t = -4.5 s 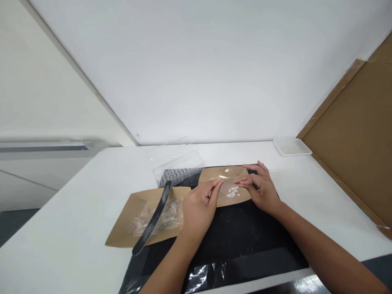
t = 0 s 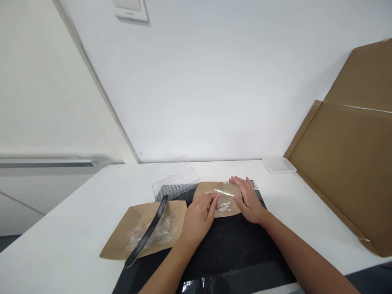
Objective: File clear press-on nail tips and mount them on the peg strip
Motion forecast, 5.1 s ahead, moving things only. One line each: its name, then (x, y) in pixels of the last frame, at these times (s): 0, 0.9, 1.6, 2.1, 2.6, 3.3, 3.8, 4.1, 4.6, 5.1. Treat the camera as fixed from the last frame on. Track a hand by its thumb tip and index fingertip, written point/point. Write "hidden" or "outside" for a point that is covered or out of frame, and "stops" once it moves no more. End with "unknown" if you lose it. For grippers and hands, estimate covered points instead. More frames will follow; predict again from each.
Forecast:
clear press-on nail tip: hidden hidden hidden hidden hidden hidden (208, 211) (221, 206) (224, 211) (220, 210)
left hand: (216, 198)/(220, 195) (207, 199)/(200, 185) unknown
right hand: (235, 196)/(232, 179) (244, 192)/(233, 178) (237, 197)/(229, 181) (175, 230)/(174, 230) (176, 230)/(176, 234) (175, 225)/(162, 225) (208, 210)/(209, 211) (222, 209)/(227, 203) (223, 214)/(227, 206) (221, 211)/(225, 206)

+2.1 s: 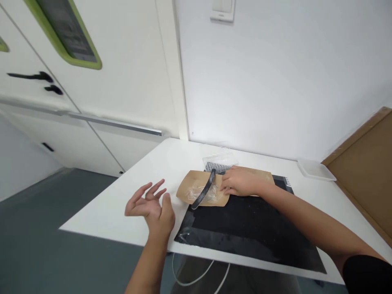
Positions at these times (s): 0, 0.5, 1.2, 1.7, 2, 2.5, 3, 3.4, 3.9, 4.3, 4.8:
clear press-on nail tip: hidden hidden hidden (252, 186) (264, 185) (266, 189) (262, 188) (263, 188) (269, 180) (267, 180) (265, 180)
left hand: (172, 194)/(147, 195) (173, 191)/(150, 195) (175, 191)/(154, 192) (206, 190)/(197, 189) (263, 185)/(270, 181) (262, 191)/(267, 191) (259, 189)/(255, 183) (262, 189)/(260, 185) (257, 188)/(267, 181) (262, 194)/(265, 194) (263, 193)/(269, 193)
right hand: (224, 193)/(222, 193) (222, 194)/(222, 197) (224, 189)/(215, 186) (252, 185)/(252, 186) (264, 188)/(267, 184) (266, 191)/(268, 187) (264, 188)/(266, 187) (266, 188)/(263, 187) (270, 182)/(270, 181) (269, 183)/(269, 182) (267, 184)/(266, 184)

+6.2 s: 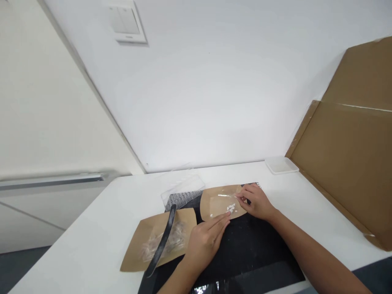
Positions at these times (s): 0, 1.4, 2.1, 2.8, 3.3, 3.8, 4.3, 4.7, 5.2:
black curved nail file: (164, 241) (164, 241) (171, 222) (209, 191) (220, 202) (225, 207) (228, 210) (228, 212) (225, 210)
clear press-on nail tip: (236, 195) (242, 191) (239, 195) (240, 191) (234, 199) (234, 199) (233, 202) (231, 206) (230, 201)
left hand: (225, 226)/(235, 219) (233, 233)/(233, 235) (169, 227)/(163, 228) (207, 200)/(201, 208) (218, 210)/(219, 204) (225, 212)/(229, 213) (228, 214)/(233, 220) (227, 215)/(230, 225) (225, 215)/(229, 223)
right hand: (240, 198)/(237, 199) (245, 192)/(243, 192) (243, 196)/(241, 196) (243, 193)/(240, 192) (238, 200)/(234, 199) (237, 200)/(235, 202) (237, 202)/(234, 205) (237, 203)/(236, 210) (234, 201)/(236, 209)

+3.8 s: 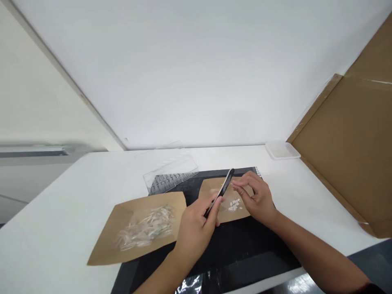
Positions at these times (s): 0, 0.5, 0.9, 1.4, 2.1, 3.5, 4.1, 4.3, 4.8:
clear press-on nail tip: (232, 185) (230, 188) (228, 192) (226, 186) (221, 189) (227, 186) (220, 195) (221, 187) (223, 184)
left hand: (221, 200)/(225, 200) (223, 202)/(229, 208) (222, 203)/(226, 214) (219, 202)/(223, 211) (216, 199)/(218, 208) (221, 202)/(223, 210) stops
right hand: (235, 186)/(233, 188) (235, 188)/(231, 192) (234, 189)/(233, 197) (231, 187)/(233, 195) (228, 186)/(226, 193) (232, 185)/(231, 191) (227, 189)/(228, 196) (228, 186)/(228, 193) (228, 186)/(229, 194)

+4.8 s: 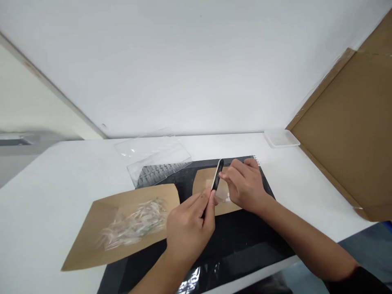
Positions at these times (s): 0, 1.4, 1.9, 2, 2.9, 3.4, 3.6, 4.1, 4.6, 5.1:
black curved nail file: (214, 186) (212, 187) (211, 184) (212, 184) (202, 174) (201, 178) (199, 178) (196, 173) (197, 175) (197, 177)
clear press-on nail tip: (219, 175) (214, 188) (220, 183) (220, 184) (217, 191) (219, 192) (218, 191) (221, 189) (221, 193) (218, 195)
left hand: (214, 194)/(216, 204) (212, 194)/(215, 201) (211, 192)/(214, 189) (212, 192)/(213, 190) (208, 190)/(211, 191) (212, 193)/(216, 192) (211, 193)/(215, 190) (214, 193)/(217, 189) (216, 195)/(219, 195) (216, 193)/(220, 196)
right hand: (225, 176)/(226, 185) (224, 180)/(223, 188) (224, 184)/(225, 190) (222, 184)/(224, 189) (220, 193)/(223, 186) (219, 198)/(221, 187) (219, 194)/(219, 190) (224, 191)/(226, 193) (223, 195)/(227, 197) (221, 198)/(219, 193)

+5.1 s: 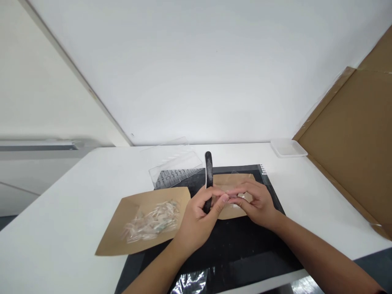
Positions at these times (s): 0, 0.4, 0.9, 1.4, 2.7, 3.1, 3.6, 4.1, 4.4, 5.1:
black curved nail file: (209, 180) (221, 183) (225, 187) (225, 192) (225, 188) (226, 190) (227, 188) (225, 190) (224, 190) (223, 188)
clear press-on nail tip: (227, 197) (232, 192) (234, 188) (231, 187) (229, 180) (228, 183) (235, 183) (235, 182) (234, 184) (224, 193)
left hand: (225, 195)/(229, 199) (219, 194)/(214, 175) (222, 195)/(227, 183) (225, 197)/(229, 195) (222, 198)/(229, 200) (223, 199)/(230, 202) (224, 198)/(230, 199) (223, 199)/(231, 192) (222, 197)/(229, 192) (222, 198)/(229, 199)
right hand: (229, 200)/(228, 195) (234, 194)/(232, 193) (236, 189)/(235, 191) (234, 187)/(235, 191) (231, 181)/(234, 191) (234, 180)/(237, 189) (235, 182)/(240, 189) (236, 181)/(241, 187) (235, 184)/(238, 188) (230, 188)/(232, 197)

